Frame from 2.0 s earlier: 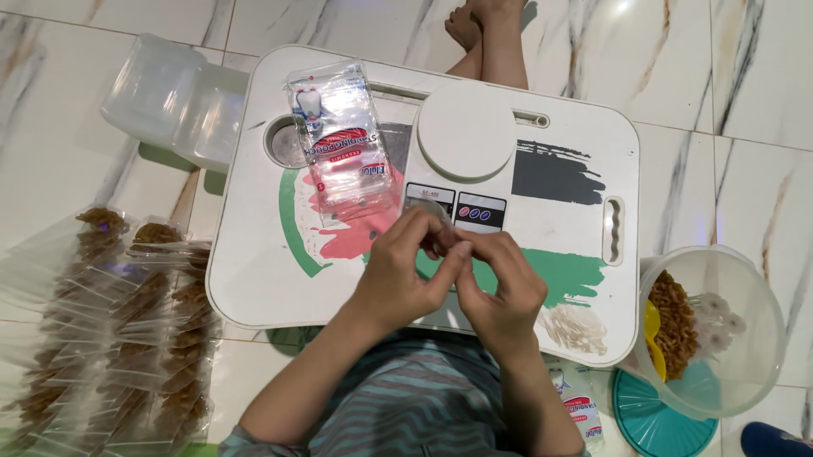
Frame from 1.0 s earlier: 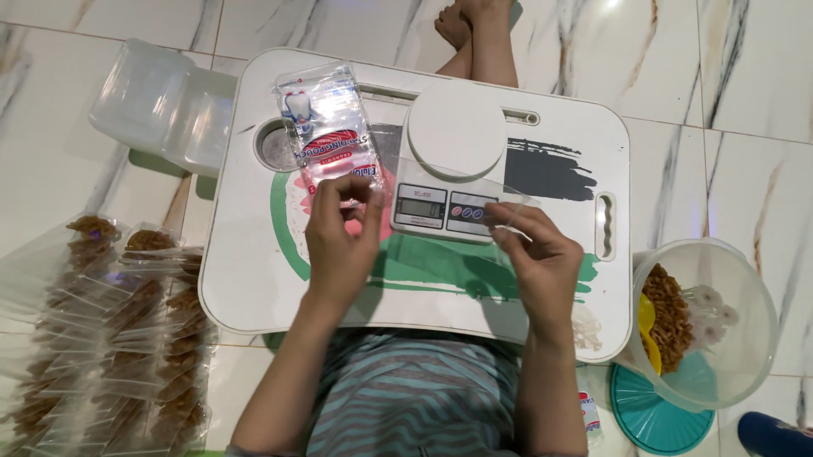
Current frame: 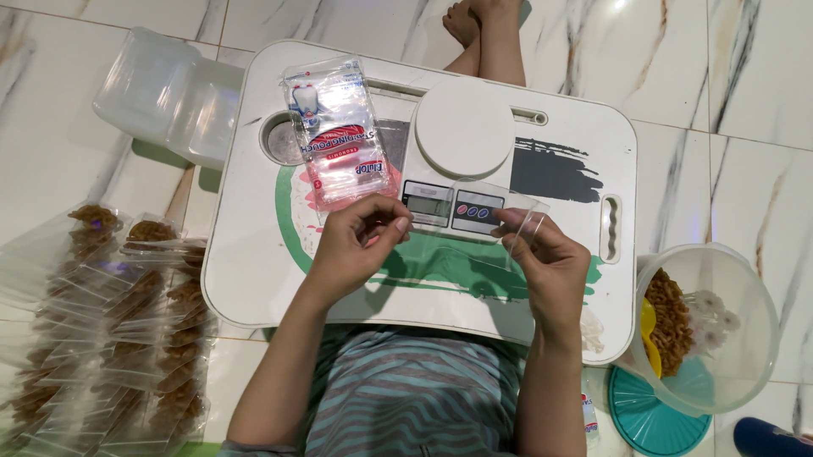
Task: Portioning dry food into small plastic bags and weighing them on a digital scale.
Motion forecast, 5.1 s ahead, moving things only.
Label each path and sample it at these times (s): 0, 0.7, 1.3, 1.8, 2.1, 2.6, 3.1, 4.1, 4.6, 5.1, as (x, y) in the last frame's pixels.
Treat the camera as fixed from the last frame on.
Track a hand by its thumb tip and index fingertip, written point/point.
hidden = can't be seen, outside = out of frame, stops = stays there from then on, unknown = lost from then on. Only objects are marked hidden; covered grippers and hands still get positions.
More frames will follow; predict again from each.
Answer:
small clear zip pouch: (467, 232) (458, 243) (459, 236) (461, 245) (455, 256) (459, 258) (461, 234) (463, 226) (459, 219) (491, 253)
left hand: (405, 224)/(409, 217) (395, 213)/(395, 204) (399, 211)/(402, 213) (400, 217)/(401, 220) (409, 217)/(412, 210) (408, 214)/(408, 211) (393, 196)/(406, 206) (409, 214)/(403, 205) (385, 205)/(387, 202) (468, 266)/(501, 213)
right hand: (501, 236)/(504, 214) (493, 250)/(497, 221) (489, 245)/(496, 220) (502, 260)/(483, 247) (484, 264)/(468, 247) (479, 273)/(475, 256) (472, 253)/(485, 213) (478, 255)/(489, 209) (466, 247)/(481, 209) (516, 268)/(511, 257)

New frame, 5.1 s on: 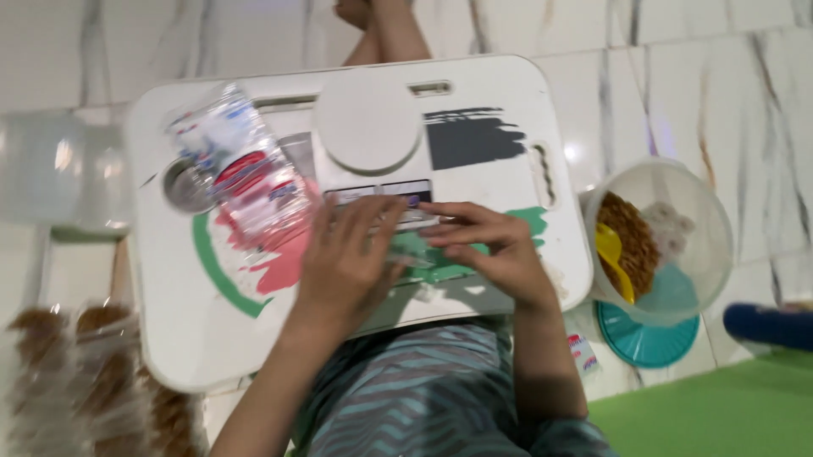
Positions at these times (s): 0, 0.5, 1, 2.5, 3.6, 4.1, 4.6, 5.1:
small clear zip pouch: (409, 244) (353, 246) (349, 250) (396, 223) (368, 236) (364, 229) (375, 233) (382, 243)
yellow plastic scoop: (611, 256) (610, 249) (617, 237) (464, 182) (639, 244) (611, 241) (634, 198) (425, 214)
left hand: (401, 260)/(403, 202) (373, 265)/(336, 209) (369, 270)/(329, 211) (420, 246)/(369, 186) (393, 252)/(350, 198) (390, 243)/(346, 195) (403, 256)/(363, 202) (416, 257)/(359, 201)
right hand: (434, 253)/(426, 243) (625, 254)/(632, 267) (632, 262)/(637, 262) (522, 209)/(516, 192) (656, 264)/(658, 259) (638, 267)/(642, 268) (680, 228)/(668, 215) (482, 230)/(475, 208)

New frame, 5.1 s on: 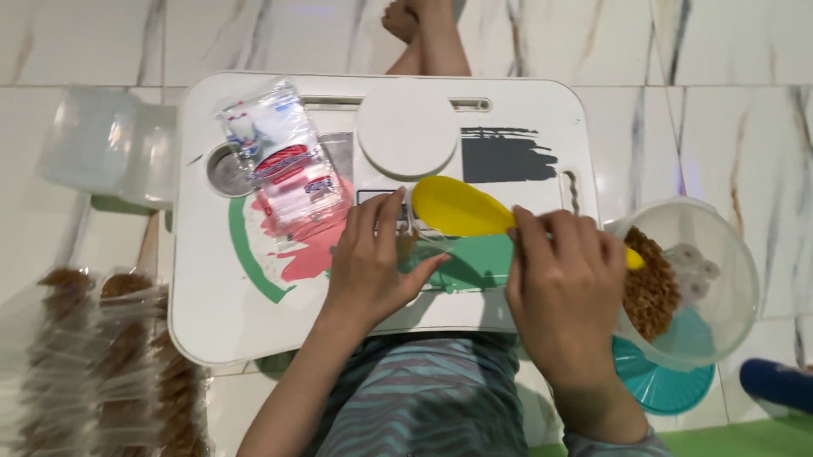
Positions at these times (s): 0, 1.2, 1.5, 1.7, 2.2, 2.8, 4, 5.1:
small clear zip pouch: (417, 236) (429, 175) (420, 114) (420, 111) (418, 106) (413, 103) (436, 209) (469, 282)
yellow plastic scoop: (467, 211) (635, 279) stops
left hand: (447, 255)/(401, 193) (416, 171)/(406, 165) (406, 93)/(404, 87) (404, 99)/(396, 66) (394, 94)/(379, 51) (383, 70)/(362, 24) (494, 243)/(437, 127) (499, 320)/(481, 229)
right hand: (519, 234)/(515, 211) (481, 176)/(497, 127) (457, 91)/(453, 94) (458, 103)/(454, 97) (454, 104)/(452, 82) (452, 68)/(470, 20) (648, 221)/(636, 216) (643, 307)/(638, 308)

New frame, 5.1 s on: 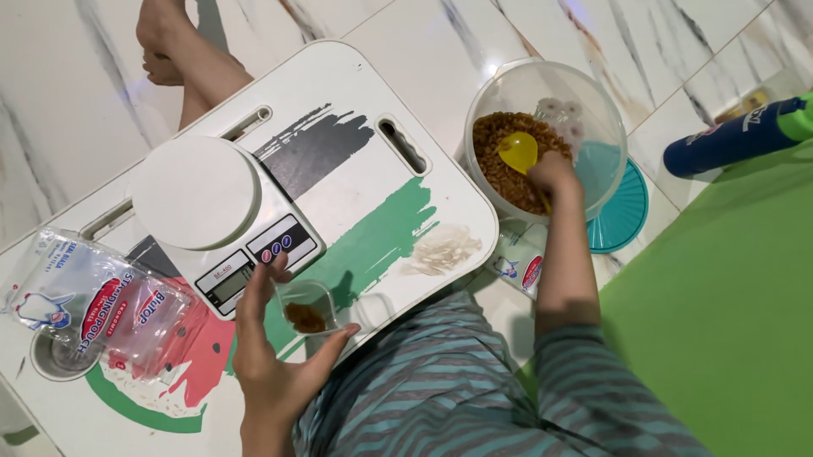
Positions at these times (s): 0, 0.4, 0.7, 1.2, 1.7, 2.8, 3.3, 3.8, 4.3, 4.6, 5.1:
small clear zip pouch: (306, 308) (298, 317) (302, 314) (302, 317) (305, 307) (92, 232) (114, 213) (113, 218) (113, 218) (113, 218) (167, 285)
yellow plastic scoop: (521, 155) (513, 160) (523, 153) (509, 160) (468, 139) (460, 149) (508, 152) (505, 162) (447, 211) (392, 245) (392, 245)
left hand: (354, 322)/(259, 266) (344, 330)/(255, 281) (348, 327)/(264, 276) (348, 325)/(263, 275) (347, 303)/(258, 260) (155, 201)/outside (170, 184)/(19, 164) outside (3, 348)/outside (146, 225)/outside (178, 256)/(168, 255)
right hand: (539, 176)/(537, 179) (547, 174)/(552, 168) (554, 167)/(557, 173) (548, 166)/(550, 172) (549, 130)/(532, 133) (577, 128)/(569, 124) (615, 142)/(605, 133) (605, 152)/(610, 148) (560, 140)/(565, 146) (529, 148)/(538, 151) (363, 220)/(351, 195)

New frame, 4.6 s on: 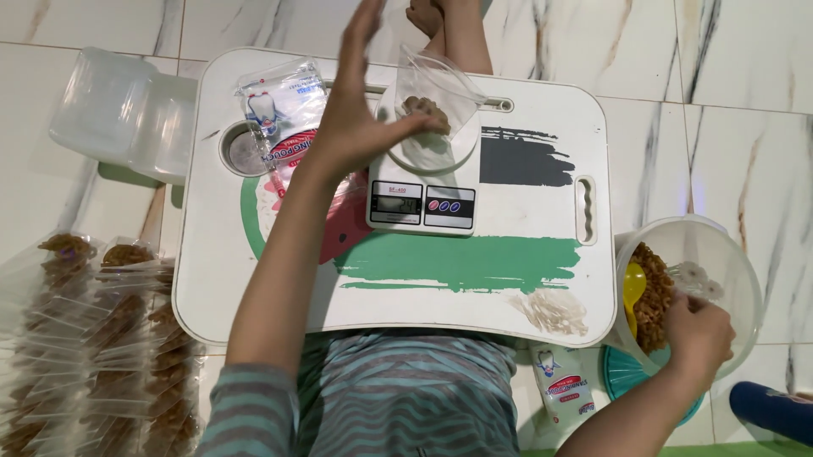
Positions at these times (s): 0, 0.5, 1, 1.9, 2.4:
small clear zip pouch: (432, 102) (430, 176) (465, 296) (465, 290) (460, 289)
left hand: (447, 124)/outside (466, 165)/(467, 160) (463, 283)/(461, 281) (450, 281)/(451, 280) (445, 280)/(446, 278)
right hand: (682, 293)/(680, 300) (578, 246)/(578, 220) (478, 283)/(469, 285) (493, 281)/(476, 282) (495, 281)/(474, 282)

